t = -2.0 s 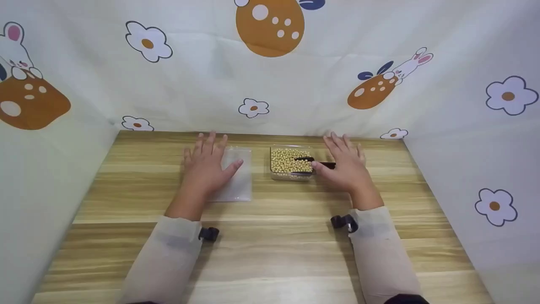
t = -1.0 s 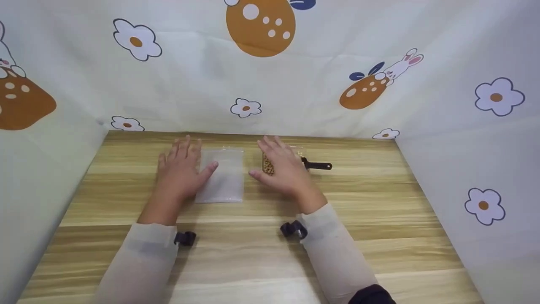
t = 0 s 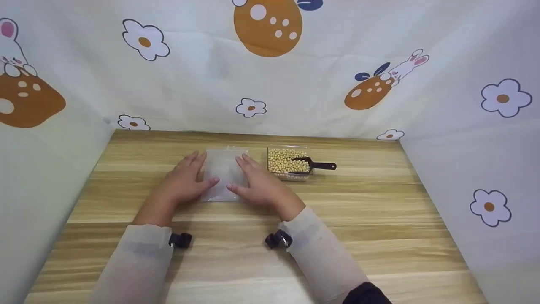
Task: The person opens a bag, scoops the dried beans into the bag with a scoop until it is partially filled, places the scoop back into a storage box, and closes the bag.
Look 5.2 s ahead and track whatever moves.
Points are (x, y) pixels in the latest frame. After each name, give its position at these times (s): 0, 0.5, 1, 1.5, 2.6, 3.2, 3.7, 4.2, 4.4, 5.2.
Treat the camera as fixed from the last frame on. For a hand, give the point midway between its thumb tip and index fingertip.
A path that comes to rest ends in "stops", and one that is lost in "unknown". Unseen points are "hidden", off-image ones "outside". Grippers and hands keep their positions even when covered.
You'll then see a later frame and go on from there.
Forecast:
translucent zip bag: (225, 174) (226, 174) (227, 173) (227, 173) (225, 168) (231, 167) (245, 161) (254, 160) (257, 163) (260, 173)
left hand: (209, 168) (214, 182) (212, 182) (212, 181) (200, 155) (208, 152) (223, 144) (235, 141) (238, 144) (260, 150)
right hand: (229, 173) (235, 189) (235, 185) (234, 183) (246, 156) (252, 153) (264, 151) (267, 153) (267, 151) (268, 149)

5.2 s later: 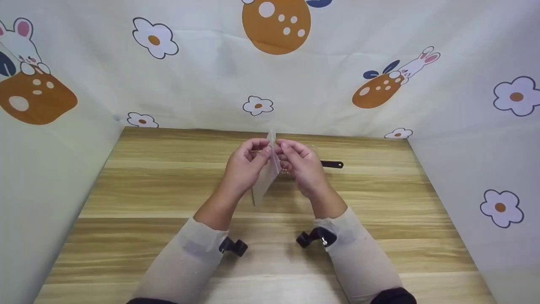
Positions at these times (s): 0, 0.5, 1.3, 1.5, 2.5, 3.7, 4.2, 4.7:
left hand: (267, 148) (269, 150) (272, 155) (273, 155) (269, 157) (267, 158) (262, 154) (251, 153)
right hand: (275, 146) (272, 149) (270, 153) (269, 153) (271, 157) (275, 157) (283, 153) (290, 153)

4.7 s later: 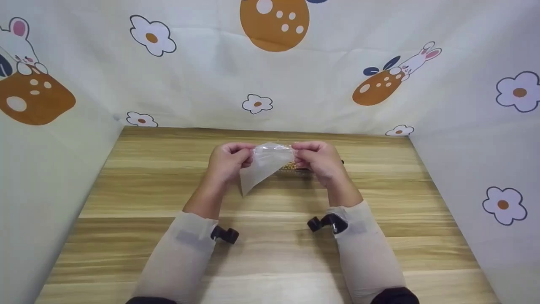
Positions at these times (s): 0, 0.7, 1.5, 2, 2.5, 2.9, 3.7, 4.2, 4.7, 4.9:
black plastic scoop: (342, 162) (342, 162) (342, 162) (342, 162) (342, 162) (342, 162) (342, 162) (342, 162) (317, 159) (316, 161)
left hand: (250, 152) (262, 152) (269, 156) (263, 153) stops
right hand: (290, 152) (288, 148) (283, 149) (282, 150) (283, 150) (284, 148) (319, 143) (325, 152) (317, 163) (317, 164)

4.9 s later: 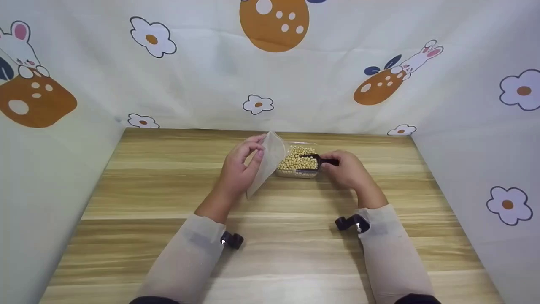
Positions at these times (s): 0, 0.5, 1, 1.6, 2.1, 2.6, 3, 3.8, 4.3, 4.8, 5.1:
black plastic scoop: (316, 161) (317, 158) (319, 157) (318, 147) (317, 137) (298, 132) (290, 130) (285, 130) (282, 131) (276, 130) (283, 129)
left hand: (260, 154) (260, 154) (260, 153) (256, 150) (256, 150) (255, 149) (253, 148) stops
right hand: (318, 164) (319, 161) (323, 158) (325, 150) (320, 142) (305, 135) (300, 132) (299, 133) (298, 135) (299, 133) (306, 132)

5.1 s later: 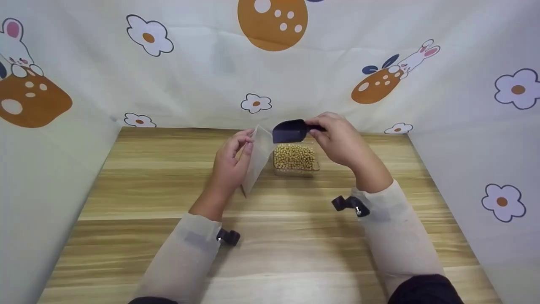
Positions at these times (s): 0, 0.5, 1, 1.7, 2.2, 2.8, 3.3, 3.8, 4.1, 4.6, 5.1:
black plastic scoop: (296, 130) (316, 135) (322, 142) (318, 146) (315, 146) (309, 150) (303, 154) (304, 154) (307, 151) (313, 151) (314, 145)
right hand: (305, 131) (323, 136) (329, 142) (324, 145) (320, 145) (312, 150) (305, 156) (305, 155) (310, 152) (319, 153) (320, 148)

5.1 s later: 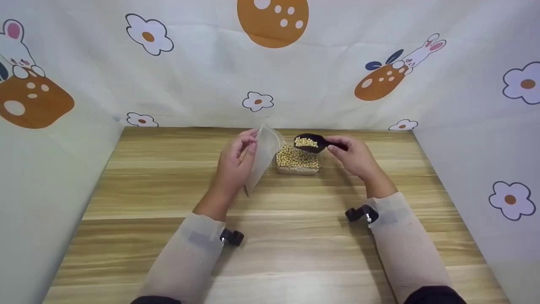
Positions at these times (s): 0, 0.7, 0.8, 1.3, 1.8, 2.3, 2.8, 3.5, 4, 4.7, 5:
black plastic scoop: (316, 143) (312, 131) (307, 129) (293, 127) (291, 125) (294, 124) (316, 127) (319, 148) (317, 155) (311, 157) (310, 158)
right hand: (323, 146) (320, 133) (316, 131) (300, 126) (298, 124) (302, 124) (324, 129) (325, 148) (323, 153) (316, 158) (316, 159)

